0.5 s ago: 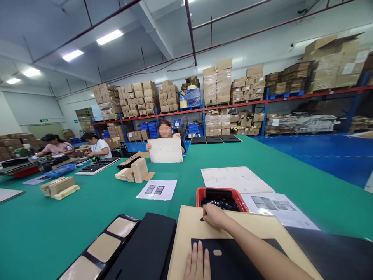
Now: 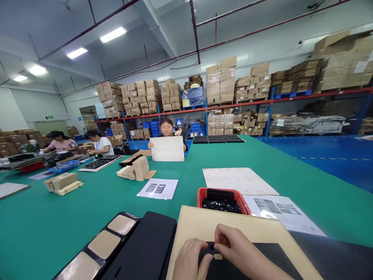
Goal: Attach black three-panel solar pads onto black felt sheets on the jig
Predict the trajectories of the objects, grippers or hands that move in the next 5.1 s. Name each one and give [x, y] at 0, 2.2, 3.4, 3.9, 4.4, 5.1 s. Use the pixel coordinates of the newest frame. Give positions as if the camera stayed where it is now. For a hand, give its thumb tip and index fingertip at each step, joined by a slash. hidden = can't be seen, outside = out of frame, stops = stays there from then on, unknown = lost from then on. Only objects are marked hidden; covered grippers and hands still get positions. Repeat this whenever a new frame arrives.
black felt sheet with slot: [248, 263] [239, 276] outside stops
small black plastic insert: [210, 246] [252, 258] [220, 274] stops
left hand: [208, 256]/[209, 250] outside/[216, 261] outside outside outside outside
right hand: [221, 246]/[218, 246] [260, 257]/[264, 270] [223, 269]/[227, 279] stops

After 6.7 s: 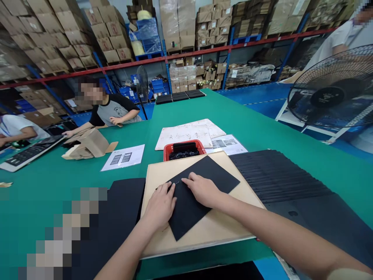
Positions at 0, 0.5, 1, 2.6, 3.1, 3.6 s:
black felt sheet with slot: [197, 194] [198, 192] [221, 199] [250, 164] [250, 164] hidden
black felt sheet with glossy back: [114, 222] [114, 222] [114, 222] [123, 203] [119, 208] [118, 213]
left hand: [173, 199]/[174, 185] [183, 229]/[173, 186] [197, 231]/[192, 188] [122, 205]/[117, 199] [115, 203]/[104, 202] [110, 206]/[102, 202]
right hand: [190, 188]/[183, 182] [221, 215]/[215, 193] [263, 190]/[262, 185] unknown

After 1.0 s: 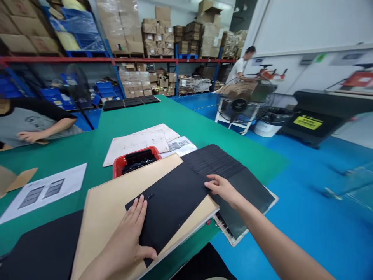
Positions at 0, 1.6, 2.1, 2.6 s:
black felt sheet with slot: [172, 204] [191, 163] [191, 163] hidden
black felt sheet with glossy back: [47, 250] [38, 266] [28, 278] outside
left hand: [153, 248]/[145, 202] [36, 270]/[28, 264] [21, 274]/outside outside

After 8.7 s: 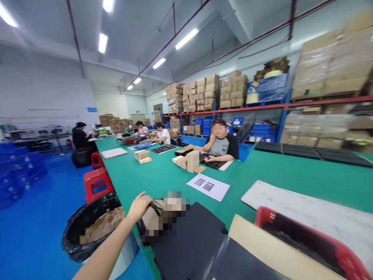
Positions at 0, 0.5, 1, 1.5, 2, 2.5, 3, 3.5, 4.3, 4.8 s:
black three-panel solar pad: [160, 210] [188, 185] [239, 198] [312, 239] outside outside outside outside outside outside
left hand: [150, 203]/[154, 204] [190, 167]/[181, 165] [237, 184]/[213, 172] [278, 209]/[249, 201] outside/[274, 264] outside outside outside outside outside

